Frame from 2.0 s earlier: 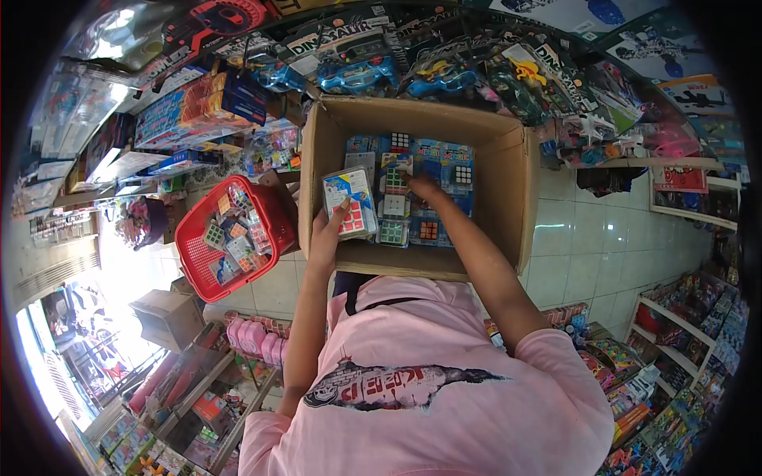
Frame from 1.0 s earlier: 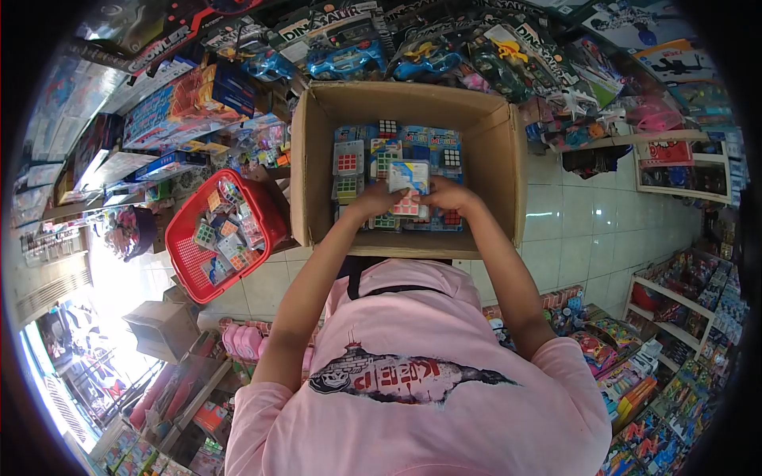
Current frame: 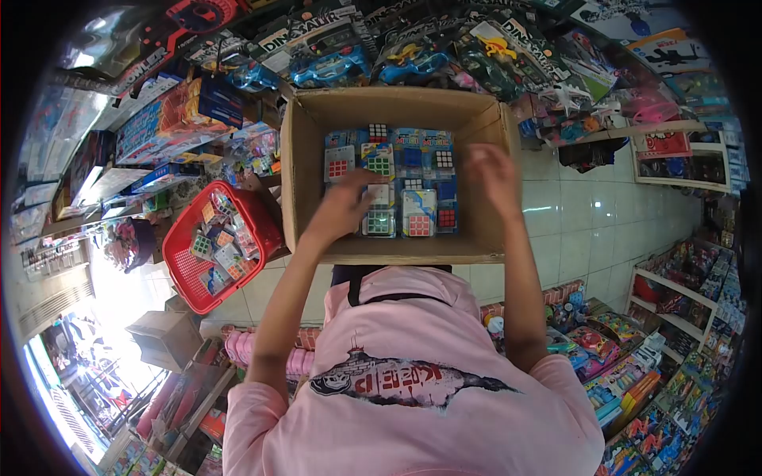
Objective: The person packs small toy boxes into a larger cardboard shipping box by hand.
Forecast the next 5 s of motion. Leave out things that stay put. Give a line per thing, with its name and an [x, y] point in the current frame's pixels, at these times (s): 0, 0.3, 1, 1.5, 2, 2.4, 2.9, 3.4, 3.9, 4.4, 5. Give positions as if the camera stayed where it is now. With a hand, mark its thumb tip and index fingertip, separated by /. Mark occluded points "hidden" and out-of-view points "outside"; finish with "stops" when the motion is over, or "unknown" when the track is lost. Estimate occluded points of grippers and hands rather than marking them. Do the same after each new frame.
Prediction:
yellow-faced puzzle cube pack: [214, 280] [214, 280] [214, 280] [214, 280] [214, 280] [214, 280] [213, 275] [199, 280] [177, 304] [176, 322] [175, 313]
green-faced puzzle cube pack: [201, 245] [201, 245] [201, 245] [201, 245] [201, 245] [201, 245] [201, 245] [201, 245] [201, 245] [200, 244] [157, 292]
left hand: [373, 192]/[374, 177] [283, 235]/[287, 234] [308, 347]/[308, 345] [303, 367]/[307, 366] [222, 338]/[229, 331] [179, 299]/[184, 293] [195, 280]/[210, 281] [184, 290]/[192, 279] [170, 320]/[167, 304] [168, 330]/[173, 322] [164, 323]/[171, 310]
right hand: [478, 157]/[474, 151] [524, 195]/[520, 197] [396, 243]/[401, 243] [378, 299]/[388, 297] [218, 271]/[222, 269] [205, 272]/[207, 272] [210, 283]/[211, 279] [197, 277]/[197, 272] [163, 287]/[168, 284] [196, 254]/[193, 235] [150, 304]/[143, 279]

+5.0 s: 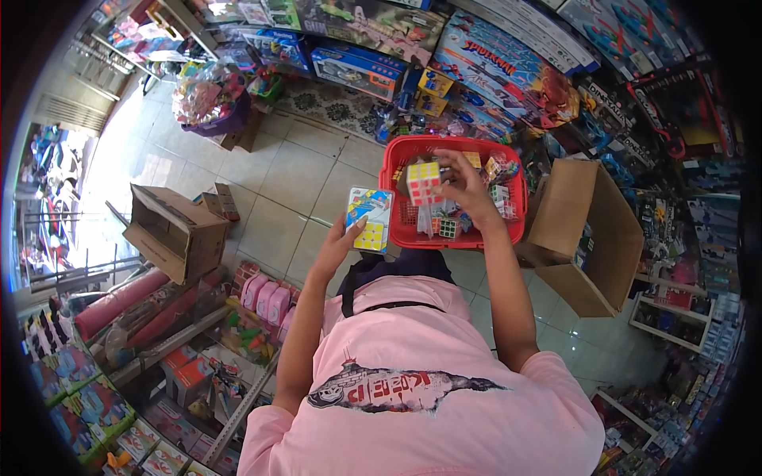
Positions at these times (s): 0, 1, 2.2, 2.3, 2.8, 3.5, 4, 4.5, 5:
yellow-faced puzzle cube pack: [368, 220] [393, 230] [390, 235] [391, 234] [381, 222] [379, 219] [387, 226] [440, 246] [520, 321]
green-faced puzzle cube pack: [425, 183] [400, 210] [385, 199] [385, 196] [374, 189] [370, 186] [385, 192] [448, 211] [535, 292]
small clear puzzle cube pack: [439, 221] [439, 221] [439, 221] [439, 221] [439, 221] [411, 213] [455, 216] [508, 262] [560, 332]
left hand: [362, 222]/[361, 213] [373, 210]/[394, 215] [378, 209]/[389, 209] [379, 208]/[388, 210] [372, 199]/[373, 201] [368, 196]/[370, 199] [378, 205]/[379, 206] [446, 227]/[443, 223] [539, 311]/[530, 307]
right hand: [436, 192]/[438, 155] [400, 236]/[398, 195] [391, 229]/[392, 191] [394, 222]/[396, 187] [437, 196]/[449, 190] [422, 212]/[427, 208] [464, 200]/[461, 196] [524, 242]/[504, 241] [572, 323]/[562, 309]

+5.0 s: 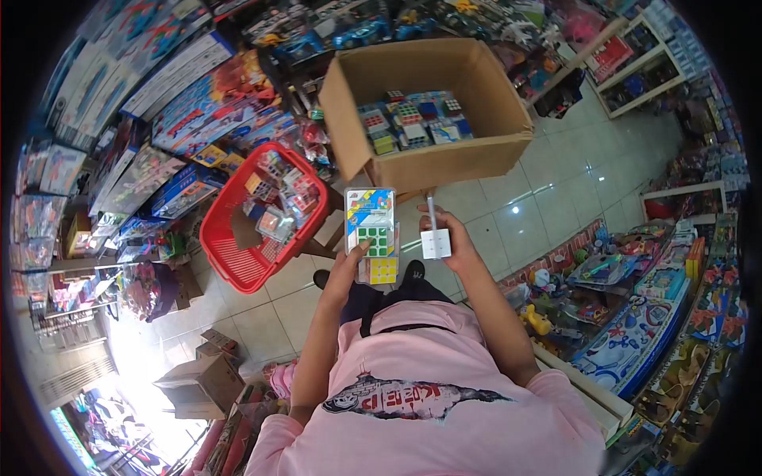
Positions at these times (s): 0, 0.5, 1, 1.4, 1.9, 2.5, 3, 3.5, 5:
yellow-faced puzzle cube pack: [381, 262] [400, 224] [392, 172] [400, 140] [412, 101] [414, 107] [416, 105] [416, 112] [444, 102]
green-faced puzzle cube pack: [370, 224] [388, 187] [381, 135] [381, 106] [385, 76] [381, 87] [383, 87] [383, 93] [433, 71]
small clear puzzle cube pack: [433, 232] [472, 185] [460, 112] [482, 81] [468, 73] [454, 75] [450, 117] [446, 122] [460, 80]
left hand: [365, 244]/[371, 244] [382, 206]/[386, 208] [371, 150]/[378, 153] [370, 118]/[381, 125] [385, 83]/[386, 92] [386, 96]/[386, 102] [388, 92]/[384, 99] [389, 99]/[388, 108] [450, 97]/[437, 101]
right hand: [436, 211]/[421, 206] [460, 188]/[448, 172] [481, 132]/[475, 125] [491, 97]/[490, 97] [479, 89]/[472, 81] [454, 79]/[449, 74] [435, 117]/[430, 111] [438, 130]/[441, 118] [440, 62]/[433, 67]

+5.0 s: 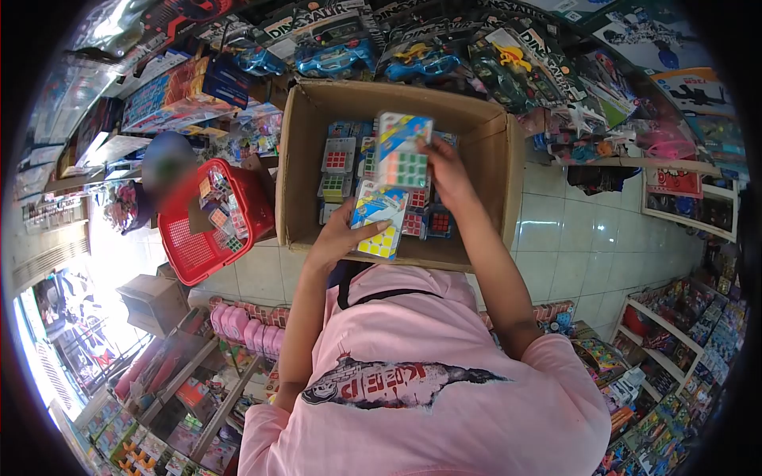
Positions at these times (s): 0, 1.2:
yellow-faced puzzle cube pack: [379, 220] [362, 220]
left hand: [384, 223]/[377, 208] [365, 222]/[360, 208]
right hand: [420, 142]/[411, 141] [424, 152]/[436, 150]

